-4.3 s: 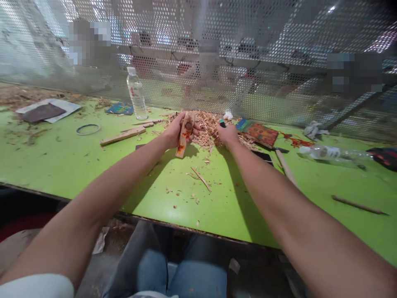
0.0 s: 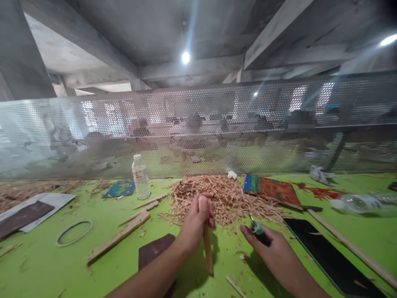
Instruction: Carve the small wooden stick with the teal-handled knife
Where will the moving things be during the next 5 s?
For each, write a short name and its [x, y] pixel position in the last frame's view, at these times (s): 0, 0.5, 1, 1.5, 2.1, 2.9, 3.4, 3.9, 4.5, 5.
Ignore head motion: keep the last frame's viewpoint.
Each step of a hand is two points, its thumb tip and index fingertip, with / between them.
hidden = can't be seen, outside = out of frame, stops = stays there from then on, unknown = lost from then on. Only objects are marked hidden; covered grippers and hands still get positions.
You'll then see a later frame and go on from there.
small wooden stick with knot and red stain: [207, 240] [219, 230] [227, 231] [223, 238] [225, 252] [221, 245] [222, 258] [222, 276] [225, 261] [223, 254]
teal and black utility knife: [258, 230] [249, 231] [251, 250] [258, 229] [250, 238] [254, 231] [254, 235] [249, 257] [252, 260] [255, 247]
left hand: [205, 194]/[211, 199] [248, 239]/[233, 230] [256, 252]/[236, 247] [242, 234]/[232, 245] [250, 251]/[239, 233] [244, 239]/[237, 239] [244, 247]/[231, 228] [254, 263]/[233, 244] [249, 256]/[240, 253] [244, 247]/[237, 242]
right hand: [240, 226]/[253, 243] [248, 241]/[237, 230] [253, 262]/[234, 236] [257, 238]/[247, 220] [249, 245]/[245, 240] [252, 237]/[247, 233] [253, 245]/[248, 240] [247, 267]/[251, 273] [250, 271]/[240, 254] [251, 253]/[250, 256]

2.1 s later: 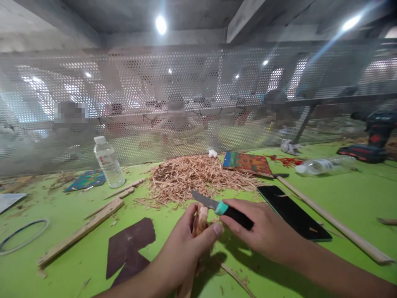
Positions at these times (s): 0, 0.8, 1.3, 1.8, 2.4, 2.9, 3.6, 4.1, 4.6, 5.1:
small wooden stick with knot and red stain: [199, 228] [195, 222] [196, 235] [196, 251] [199, 236] [198, 230] [198, 245] [201, 237] [198, 238] [197, 248]
teal and black utility knife: [225, 210] [228, 203] [228, 206] [223, 228] [226, 230] [229, 217] [227, 226] [226, 234] [227, 227] [237, 197]
left hand: [223, 223]/[214, 207] [217, 212]/[212, 213] [217, 220]/[206, 203] [227, 233]/[209, 218] [222, 228]/[215, 226] [218, 220]/[213, 216] [228, 234]/[218, 229] [230, 234]/[217, 228] [225, 225]/[214, 236] [212, 212]/[212, 224]
right hand: [223, 217]/[220, 213] [226, 209]/[223, 205] [226, 216]/[223, 212] [221, 238]/[225, 242] [224, 240]/[216, 227] [225, 224]/[225, 226] [228, 236]/[225, 233] [229, 245]/[217, 228] [228, 238]/[220, 222] [236, 201]/[234, 197]

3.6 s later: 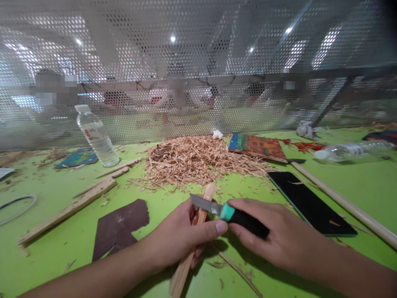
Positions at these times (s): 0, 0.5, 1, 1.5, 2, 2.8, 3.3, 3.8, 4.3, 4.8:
small wooden stick with knot and red stain: [194, 236] [199, 227] [196, 227] [193, 238] [218, 204] [255, 266] [256, 268] [231, 259] [228, 209] [217, 218]
teal and black utility knife: [231, 214] [229, 223] [231, 215] [245, 183] [243, 185] [257, 200] [257, 201] [261, 224] [262, 203] [268, 218]
left hand: [234, 227]/[219, 217] [237, 228]/[219, 216] [230, 215]/[214, 225] [214, 199]/[212, 211] [212, 182]/[220, 184] [236, 246]/[228, 253] [215, 241]/[234, 236] [206, 210]/[215, 217] [253, 269]/[206, 181] outside/[259, 228]
right hand: [231, 226]/[227, 222] [231, 237]/[218, 216] [232, 228]/[222, 208] [244, 187]/[240, 181] [236, 187]/[237, 198] [235, 200]/[246, 210] [233, 200]/[245, 208] [234, 235]/[243, 229] [232, 207]/[239, 208] [245, 249]/[253, 239]

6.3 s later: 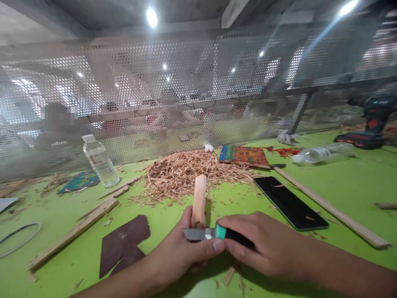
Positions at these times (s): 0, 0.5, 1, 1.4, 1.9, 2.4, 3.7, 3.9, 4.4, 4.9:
small wooden stick with knot and red stain: [198, 212] [199, 213] [198, 211] [201, 215] [201, 215] [200, 212] [199, 220] [196, 217] [203, 220] [198, 213]
teal and black utility knife: [223, 233] [223, 235] [224, 233] [224, 243] [224, 240] [225, 230] [226, 224] [227, 215] [227, 214] [224, 238]
left hand: [228, 244]/[207, 220] [227, 244]/[206, 229] [227, 246]/[207, 227] [238, 262]/[212, 228] [233, 249]/[212, 230] [227, 231]/[212, 232] [224, 232]/[209, 229] [224, 235]/[209, 225] [230, 241]/[214, 223] [229, 248]/[201, 220]
right hand: [222, 246]/[227, 247] [221, 245]/[221, 242] [220, 246]/[224, 244] [222, 262]/[222, 251] [224, 256]/[218, 243] [226, 241]/[215, 222] [226, 235]/[217, 221] [225, 224]/[219, 216] [224, 223]/[219, 216] [222, 252]/[223, 249]

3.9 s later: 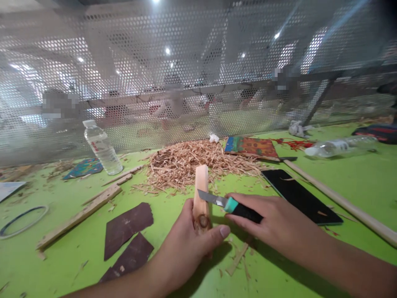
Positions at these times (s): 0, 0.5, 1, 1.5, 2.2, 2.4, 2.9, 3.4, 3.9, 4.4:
small wooden stick with knot and red stain: [201, 207] [208, 211] [203, 203] [202, 203] [201, 205] [201, 202] [206, 201] [203, 202] stops
teal and black utility knife: [233, 206] [233, 206] [229, 228] [230, 228] [230, 211] [229, 228] [231, 219] [229, 229] [230, 227] [237, 197]
left hand: [231, 226]/[213, 216] [238, 234]/[219, 214] [237, 241]/[205, 210] [237, 241]/[210, 216] [240, 237]/[217, 217] [239, 246]/[211, 220] [230, 224]/[219, 227] [246, 241]/[222, 220] [238, 233]/[219, 228] [232, 223]/[222, 220]
right hand: [230, 215]/[224, 207] [230, 214]/[224, 207] [227, 243]/[227, 239] [232, 239]/[221, 227] [226, 223]/[220, 209] [225, 242]/[220, 229] [228, 234]/[217, 212] [225, 244]/[220, 228] [228, 239]/[219, 224] [234, 206]/[226, 191]

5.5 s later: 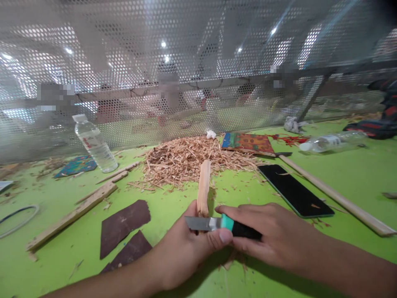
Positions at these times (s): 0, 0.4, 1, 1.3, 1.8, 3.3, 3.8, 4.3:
teal and black utility knife: [228, 224] [228, 224] [229, 213] [228, 223] [227, 222] [227, 225] [228, 216] [227, 227]
left hand: [242, 243]/[217, 223] [239, 239]/[216, 222] [233, 225]/[213, 223] [237, 235]/[212, 221] [235, 234]/[210, 223] [239, 236]/[212, 220] [229, 225]/[213, 218] [244, 247]/[209, 213]
right hand: [229, 238]/[216, 220] [229, 236]/[216, 217] [223, 228]/[222, 221] [225, 239]/[219, 227] [224, 237]/[219, 223] [224, 242]/[218, 225] [223, 229]/[216, 209] [224, 244]/[220, 231]

